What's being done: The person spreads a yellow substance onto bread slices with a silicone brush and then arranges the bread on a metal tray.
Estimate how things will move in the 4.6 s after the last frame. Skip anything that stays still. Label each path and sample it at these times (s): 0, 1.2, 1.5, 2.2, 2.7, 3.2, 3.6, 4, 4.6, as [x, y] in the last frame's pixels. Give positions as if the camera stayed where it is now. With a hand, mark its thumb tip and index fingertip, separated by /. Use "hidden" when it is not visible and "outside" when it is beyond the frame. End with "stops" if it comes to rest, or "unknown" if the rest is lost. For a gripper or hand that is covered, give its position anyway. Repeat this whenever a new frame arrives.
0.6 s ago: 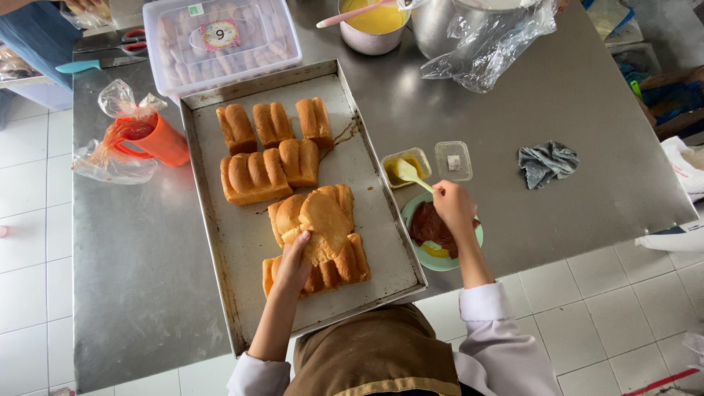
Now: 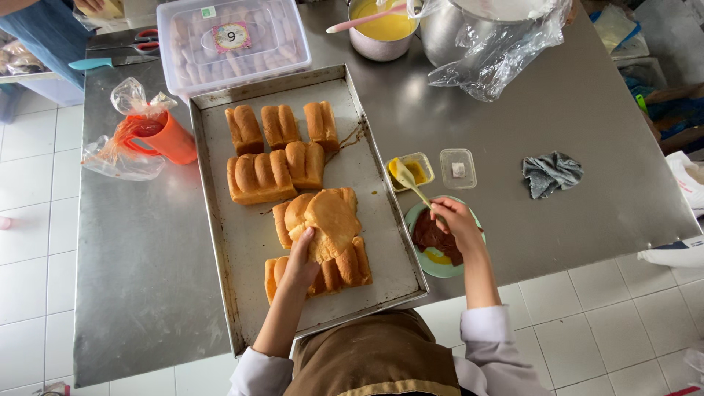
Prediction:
pale green silicone spatula: [417, 190] [349, 231] [358, 231] [340, 235] [340, 242] [339, 233] [364, 206] [387, 192] [412, 185]
golden bread piece: [327, 224] [305, 220] [304, 226] [315, 224] [295, 222] [274, 234] [246, 233] [258, 224] [267, 226]
left hand: [308, 231]/[317, 219] [280, 221]/[302, 203] [277, 225]/[299, 204] [289, 222]/[310, 203] [263, 221]/[289, 202] [243, 233]/[268, 206] [247, 230]/[210, 244] [247, 244]/[221, 228] [277, 246]/[250, 234]
right hand: [434, 207]/[429, 208] [381, 241]/[370, 237] [386, 246]/[376, 235] [375, 240]/[366, 233] [370, 252]/[358, 247] [372, 238]/[359, 229] [389, 221]/[380, 208] [406, 210]/[400, 197] [428, 207]/[424, 194]

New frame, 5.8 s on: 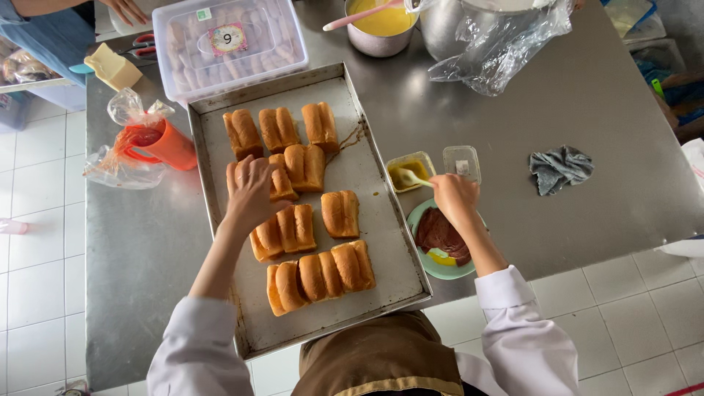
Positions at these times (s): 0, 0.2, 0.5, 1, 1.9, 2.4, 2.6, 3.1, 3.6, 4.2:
pale green silicone spatula: [421, 181] [419, 184] [431, 188] [441, 181] [338, 226] [346, 214] [331, 232] [352, 210] [339, 231] [353, 199]
golden bread piece: [305, 168] [305, 168] [309, 165] [291, 152] [303, 212] [300, 216] [297, 214] [308, 220] [299, 217] [329, 232]
left hand: [290, 207]/[273, 163] [302, 193]/[295, 143] [308, 186]/[304, 143] [262, 154]/[282, 137] [282, 217]/[299, 200] [277, 223]/[294, 203] [271, 221]/[287, 199] [290, 232]/[288, 205] [281, 223]/[294, 208] [299, 226]/[318, 210]
right hand: [439, 183]/[433, 182] [433, 188]/[430, 186] [446, 200]/[441, 194] [452, 201]/[446, 193] [367, 238]/[360, 229] [366, 240]/[356, 231] [364, 247]/[356, 238] [367, 236]/[359, 228] [364, 249]/[358, 241] [366, 221]/[353, 221]

